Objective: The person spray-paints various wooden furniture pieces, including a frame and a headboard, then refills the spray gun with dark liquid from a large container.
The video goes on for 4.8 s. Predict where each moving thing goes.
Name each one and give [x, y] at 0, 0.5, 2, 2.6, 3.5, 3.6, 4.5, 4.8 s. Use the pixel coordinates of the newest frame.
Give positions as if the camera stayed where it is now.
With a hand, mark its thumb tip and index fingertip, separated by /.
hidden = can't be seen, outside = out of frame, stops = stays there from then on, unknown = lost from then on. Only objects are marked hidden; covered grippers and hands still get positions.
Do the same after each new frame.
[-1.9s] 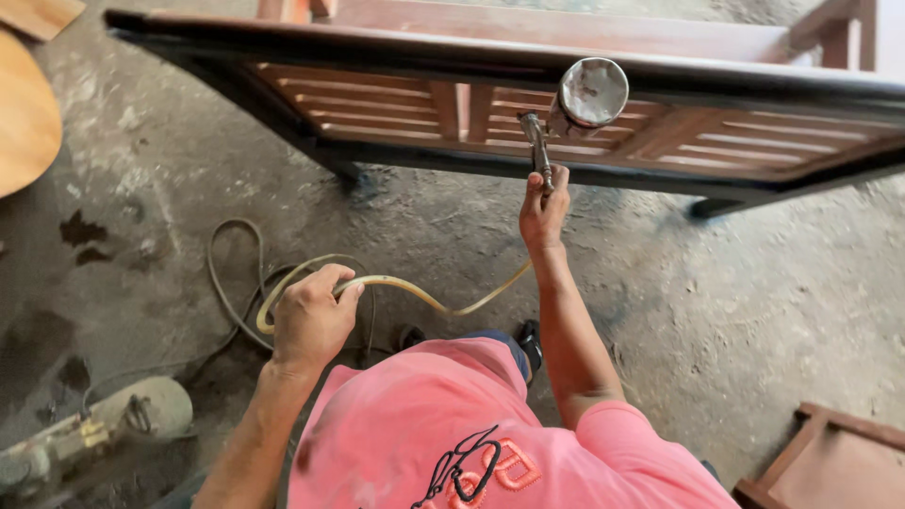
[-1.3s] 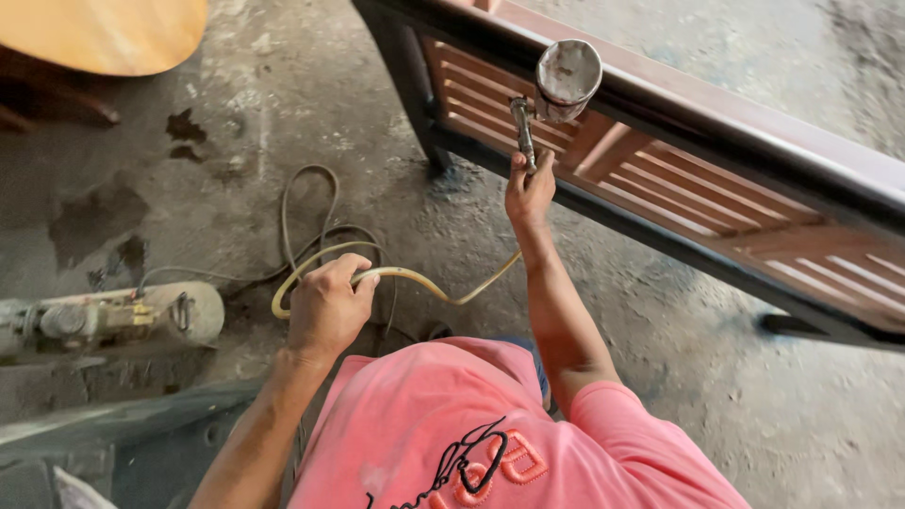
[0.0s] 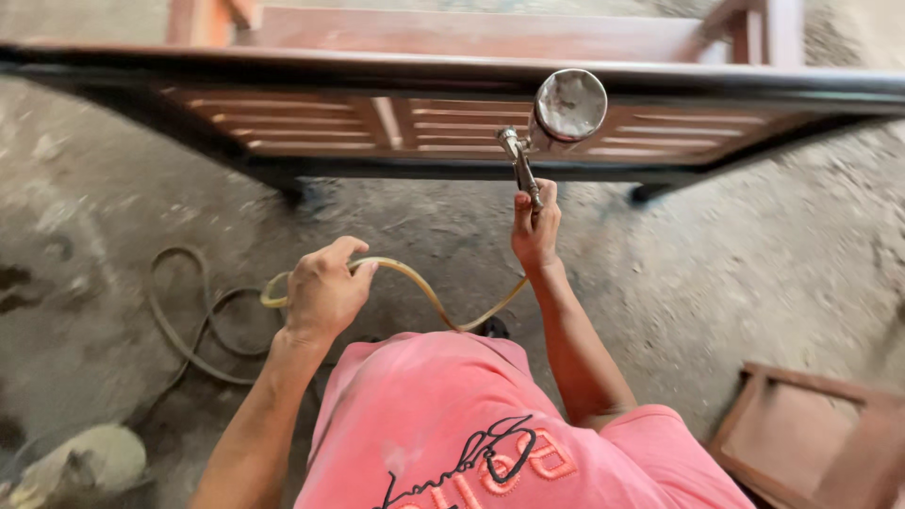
metal spray gun with cup: [534, 146] [789, 164] [698, 85] [257, 41] [86, 6] [118, 5] [635, 229] [678, 346]
round dented metal cup lid: [571, 102] [860, 126] outside outside hidden hidden [729, 178] [757, 326]
yellow air hose: [410, 274] [597, 276] [447, 260] [186, 292] [157, 293] [168, 289] [393, 332] [498, 373]
left hand: [374, 263]/[362, 246] [576, 255]/[565, 243] [379, 238]/[377, 224] [113, 295]/[105, 286] [82, 303]/[76, 294] [94, 295]/[88, 284] [360, 332]/[358, 322] [484, 382]/[483, 370]
right hand: [524, 187]/[530, 185] [756, 204]/[747, 207] [690, 115]/[672, 145] [256, 72]/[293, 108] [94, 10]/[154, 61] [132, 19]/[185, 71] [595, 266]/[603, 262] [644, 378]/[647, 370]

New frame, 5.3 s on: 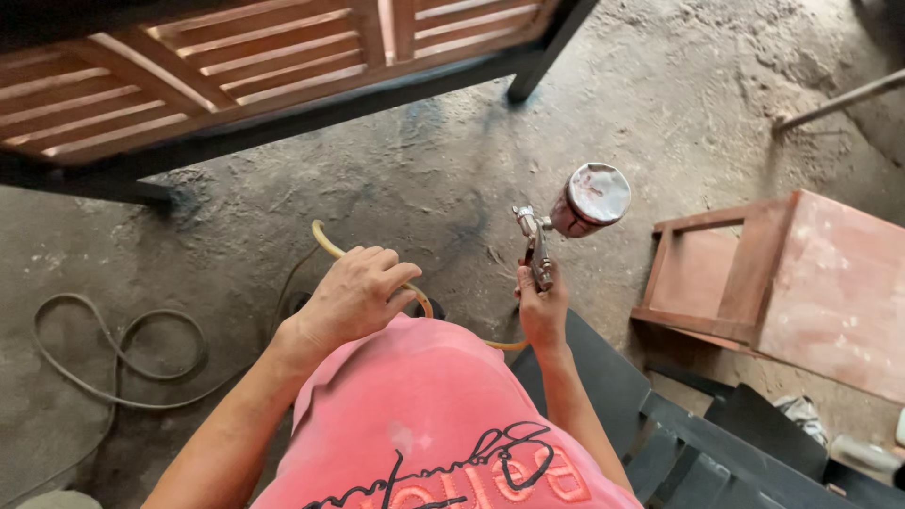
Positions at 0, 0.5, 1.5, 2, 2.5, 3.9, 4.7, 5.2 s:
metal spray gun with cup: [549, 229] [566, 231] [789, 79] outside outside outside outside outside
round dented metal cup lid: [598, 191] [625, 198] outside outside outside outside outside outside
yellow air hose: [419, 296] [440, 308] [659, 191] hidden hidden outside outside outside
left hand: [413, 297]/[412, 275] [449, 297]/[440, 276] [655, 193]/[649, 202] [805, 132]/[817, 136] outside outside outside outside
right hand: [523, 268]/[525, 262] [540, 270]/[539, 265] [757, 129]/[746, 118] outside outside outside outside outside

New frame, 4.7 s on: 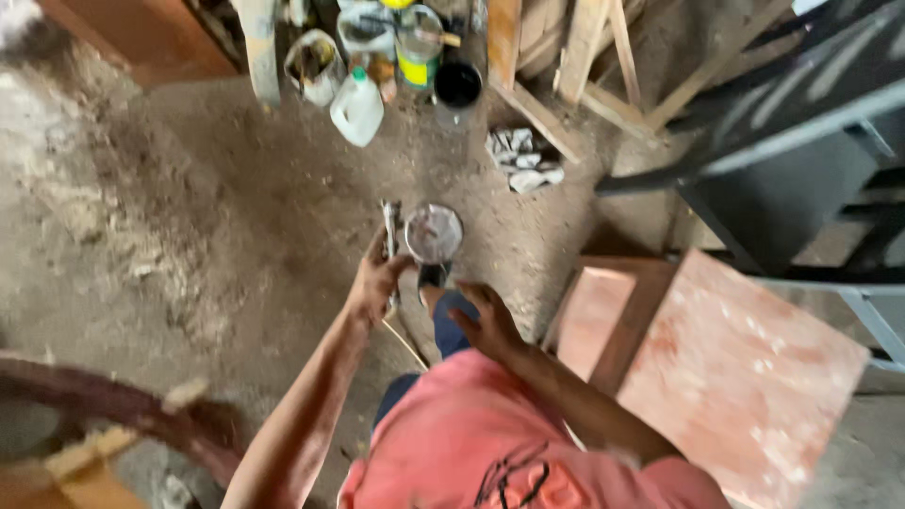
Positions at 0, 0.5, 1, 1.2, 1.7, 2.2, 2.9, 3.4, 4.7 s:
metal spray gun with cup: [404, 247] [378, 163] [333, 196] [361, 166] [410, 111] [429, 96] [385, 80] [388, 80] [396, 84]
round dented metal cup lid: [433, 232] [378, 134] [353, 185] [382, 156] [424, 76] [462, 84] [451, 158] stops
yellow air hose: [403, 344] [389, 224] [383, 209] [348, 199] [399, 191] [402, 169] [386, 160] [386, 166] [393, 173]
paint-stained wooden stirring stick: [413, 30] [413, 30] [413, 30] [413, 30] [413, 30] [413, 30] [413, 30] [432, 21] [458, 86]
left hand: [409, 257]/[402, 225] [384, 161]/[386, 163] [333, 198]/[341, 195] [363, 163]/[371, 165] [418, 114]/[417, 121] [426, 108]/[429, 107] [389, 91]/[390, 91] [390, 92]/[392, 91] [398, 95]/[399, 97]
right hand: [450, 311]/[458, 282] [418, 211]/[427, 202] [354, 196]/[370, 190] [362, 147]/[403, 140] [411, 92]/[437, 64] [460, 96]/[480, 83] [451, 51]/[455, 35] [450, 34]/[450, 27] [457, 86]/[459, 87]

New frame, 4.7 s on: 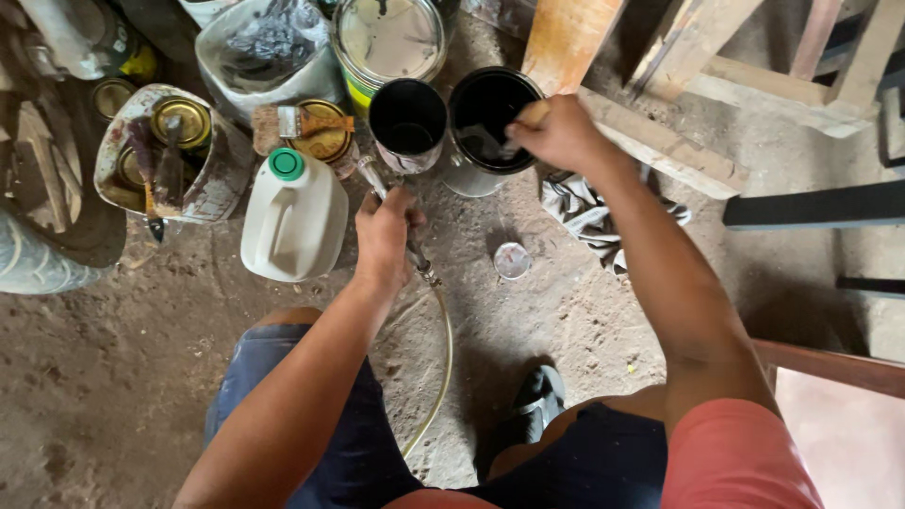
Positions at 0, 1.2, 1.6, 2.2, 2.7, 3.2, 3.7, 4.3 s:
paint-stained wooden stirring stick: [519, 133] [529, 106] [540, 108] [507, 115] [509, 129] [553, 105] [554, 109] [598, 77]
right hand: [516, 134]/[518, 134] [530, 101]/[529, 98] [543, 103]/[543, 106] [509, 113]/[506, 106] [513, 120]/[510, 118] [567, 91]/[565, 87] [556, 88]/[567, 83] [623, 55]/[627, 55]

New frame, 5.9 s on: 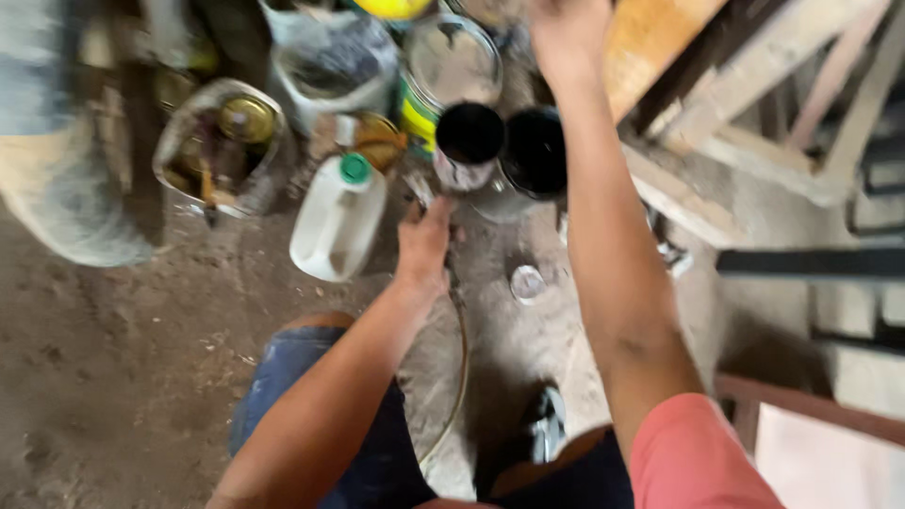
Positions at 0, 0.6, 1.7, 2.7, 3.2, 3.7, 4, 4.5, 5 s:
metal spray gun with cup: [445, 181] [453, 188] [524, 208] [527, 205] stops
yellow air hose: [462, 379] [467, 390] [448, 399] [441, 401] stops
open metal can of dark paint: [532, 156] [541, 158] [707, 138] [678, 117] [675, 122] [677, 124] [669, 125] [658, 125] [649, 125]
left hand: [452, 201]/[452, 199] [456, 205]/[457, 204] [513, 227]/[498, 206] [518, 224]/[502, 205] [525, 224]/[487, 205] stops
right hand: outside [571, 179]/[564, 185] [804, 122]/[829, 98] [778, 102]/[835, 62] [783, 110]/[842, 77] [825, 102]/[855, 69] [826, 103]/[855, 77] [825, 98]/[867, 75] [831, 105]/[864, 84]

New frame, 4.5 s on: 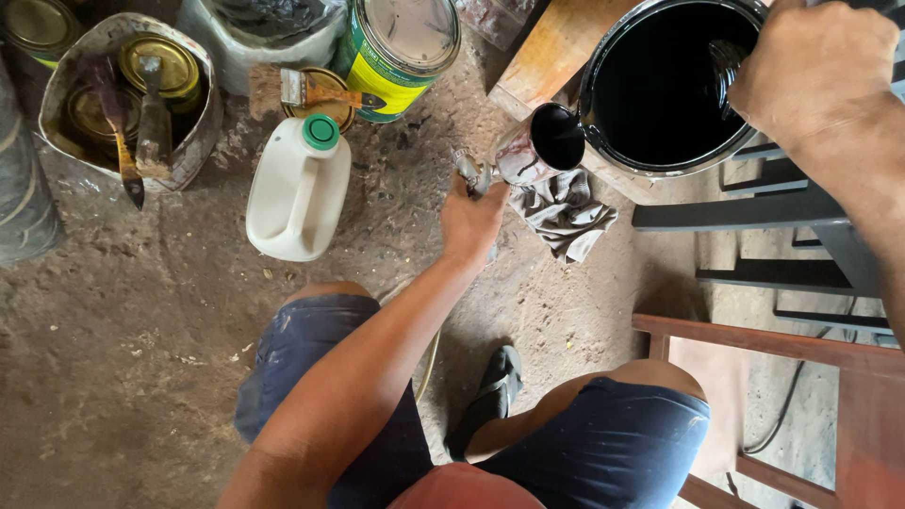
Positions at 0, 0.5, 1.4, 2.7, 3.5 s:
metal spray gun with cup: [506, 164] [506, 164] [495, 159] [472, 145] [517, 177]
round dented metal cup lid: [488, 249] [488, 249] [488, 249] [488, 249] [641, 164]
yellow air hose: [430, 365] [430, 366] [433, 361] [473, 337] [462, 347]
open metal can of dark paint: [670, 88] [673, 87] [658, 105] [512, 108] [512, 108]
left hand: [501, 190]/[459, 170] [505, 192]/[455, 173] [490, 179]/[474, 169] [471, 163]/[472, 157] [513, 196]/[501, 181]
right hand: [765, 69]/[797, 50] [769, 75]/[795, 58] [728, 100]/[747, 96] [491, 214]/[521, 200] [600, 167]/[628, 137]

